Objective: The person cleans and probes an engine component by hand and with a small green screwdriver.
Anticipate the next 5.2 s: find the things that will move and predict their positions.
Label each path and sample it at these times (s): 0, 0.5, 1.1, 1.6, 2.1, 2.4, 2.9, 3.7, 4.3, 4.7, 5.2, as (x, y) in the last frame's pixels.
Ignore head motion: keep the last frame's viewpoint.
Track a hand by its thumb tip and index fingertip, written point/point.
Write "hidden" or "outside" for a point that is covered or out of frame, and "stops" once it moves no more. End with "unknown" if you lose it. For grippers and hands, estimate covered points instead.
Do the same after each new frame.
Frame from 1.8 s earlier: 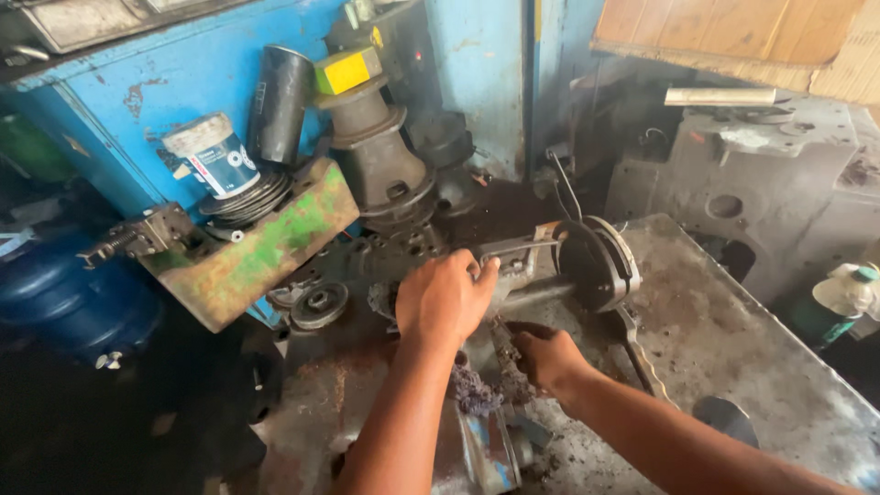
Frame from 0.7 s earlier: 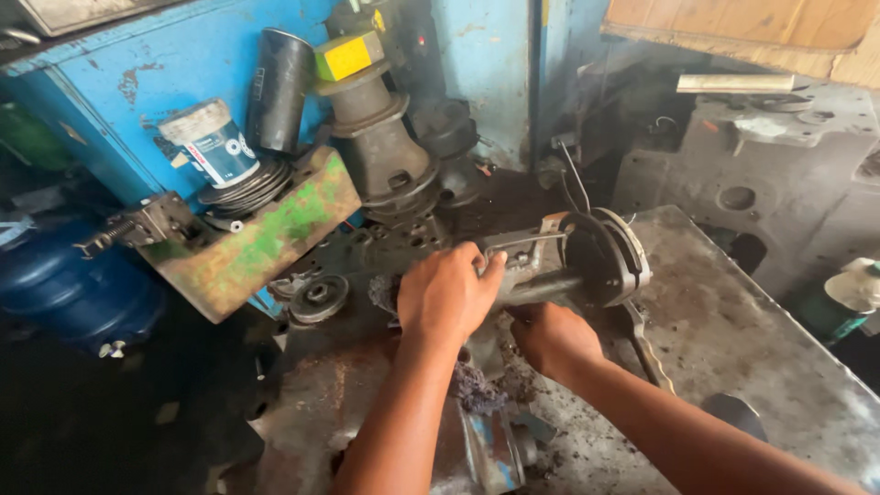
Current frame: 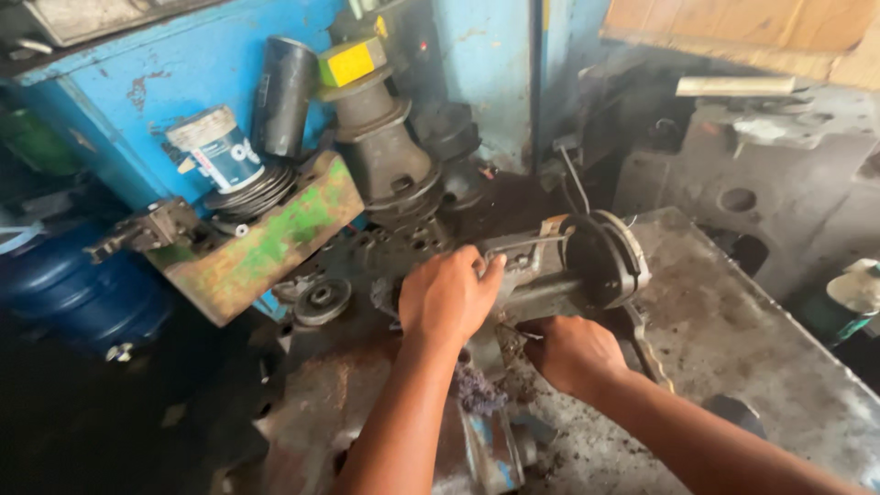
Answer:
right hand: (530, 344)/(528, 333) (529, 332)/(521, 316) (531, 333)/(530, 329) (536, 350)/(534, 338) (529, 342)/(520, 325) (530, 345)/(521, 327) (526, 348)/(535, 357) (518, 333)/(504, 320) (531, 346)/(516, 324) (529, 338)/(519, 320) (530, 340)/(523, 324)

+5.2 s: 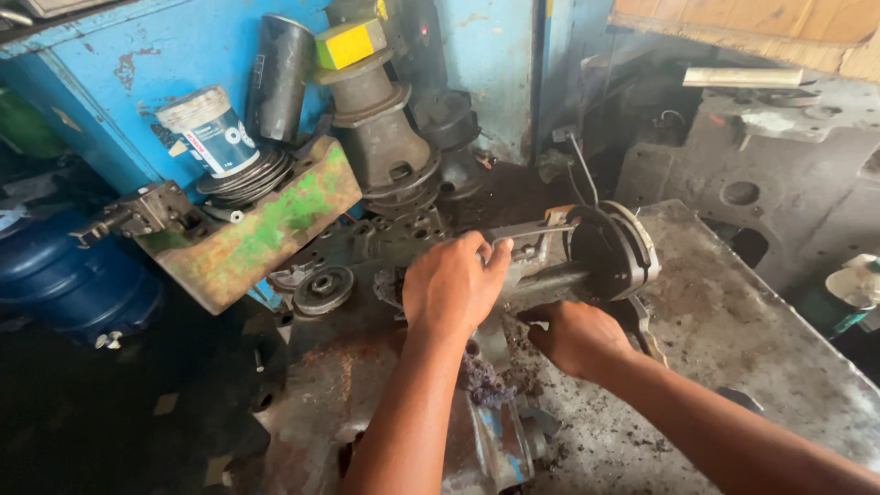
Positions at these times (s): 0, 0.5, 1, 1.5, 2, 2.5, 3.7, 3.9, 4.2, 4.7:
small green-handled screwdriver: (535, 322) (532, 324) (529, 323) (529, 320) (523, 315) hidden (535, 320) (564, 295) (572, 365) (562, 374)
right hand: (532, 333)/(524, 317) (529, 335)/(521, 320) (528, 327)/(517, 324) (529, 323)/(521, 328) (526, 319)/(519, 326) (520, 305)/(511, 309) (536, 319)/(541, 319) (565, 303)/(567, 305) (552, 314)/(545, 318) (556, 316)/(546, 319)

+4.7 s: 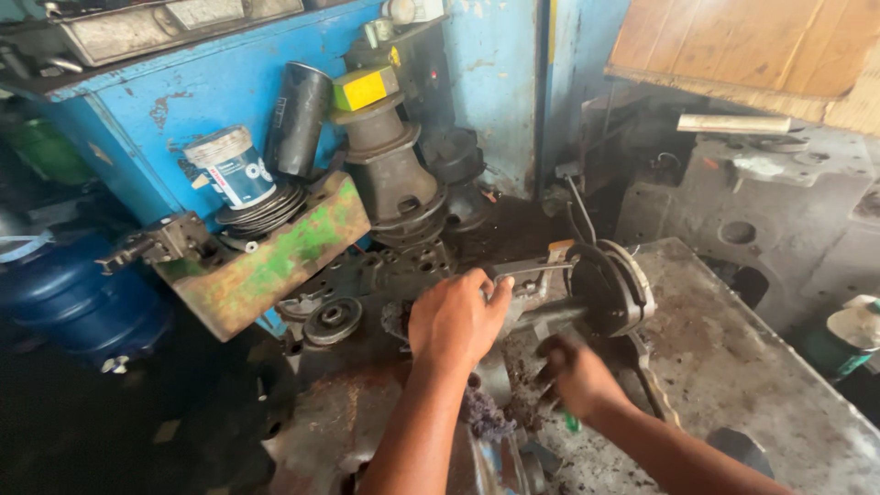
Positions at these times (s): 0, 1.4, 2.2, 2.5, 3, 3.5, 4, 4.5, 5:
small green-handled screwdriver: (564, 406) (554, 330) (561, 256) (556, 285) (553, 290) (549, 295) (533, 311) (540, 307) (541, 297)
left hand: (509, 285)/(484, 296) (508, 301)/(495, 293) (494, 287)/(487, 289) (486, 285)/(475, 268) (494, 307)/(473, 282) (496, 309)/(477, 285) (498, 307)/(477, 282) (496, 303)/(476, 277) (477, 286)/(474, 278)
right hand: (557, 347)/(547, 350) (555, 337)/(553, 333) (558, 252)/(561, 273) (545, 284)/(546, 285) (538, 293)/(543, 286) (538, 294)/(537, 282) (529, 331)/(532, 309) (536, 326)/(539, 313) (548, 293)/(534, 302)

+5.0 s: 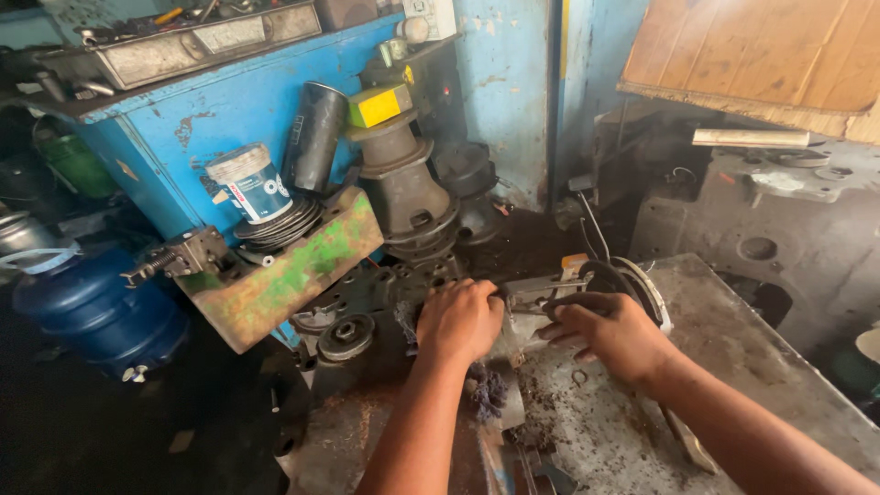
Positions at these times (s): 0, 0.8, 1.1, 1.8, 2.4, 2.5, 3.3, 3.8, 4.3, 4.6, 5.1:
small green-handled screwdriver: (557, 311) (563, 320) (557, 318) (560, 314) (561, 309) (563, 313) (558, 312) (567, 312) (574, 329) (572, 320) (578, 303)
right hand: (564, 307)/(550, 315) (579, 309)/(561, 311) (587, 304)/(564, 308) (568, 310)/(553, 314) (565, 306)/(549, 313) (559, 311)/(542, 314) (565, 306)/(547, 311) (564, 315)/(564, 317) (564, 339)/(564, 312) (565, 337)/(562, 304) (575, 319)/(575, 300)

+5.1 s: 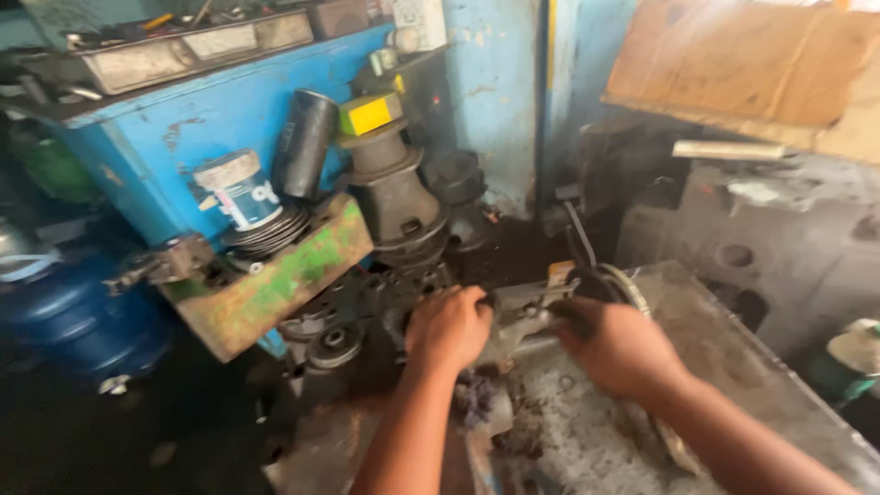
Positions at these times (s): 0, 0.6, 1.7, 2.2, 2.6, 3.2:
small green-handled screwdriver: (567, 315) (590, 300) (573, 298) (589, 304) (590, 296) (596, 322)
right hand: (564, 330)/(563, 312) (576, 301)/(572, 306) (561, 295)/(562, 305) (565, 299)/(578, 294) (581, 294)/(587, 299) (581, 331)/(579, 307)

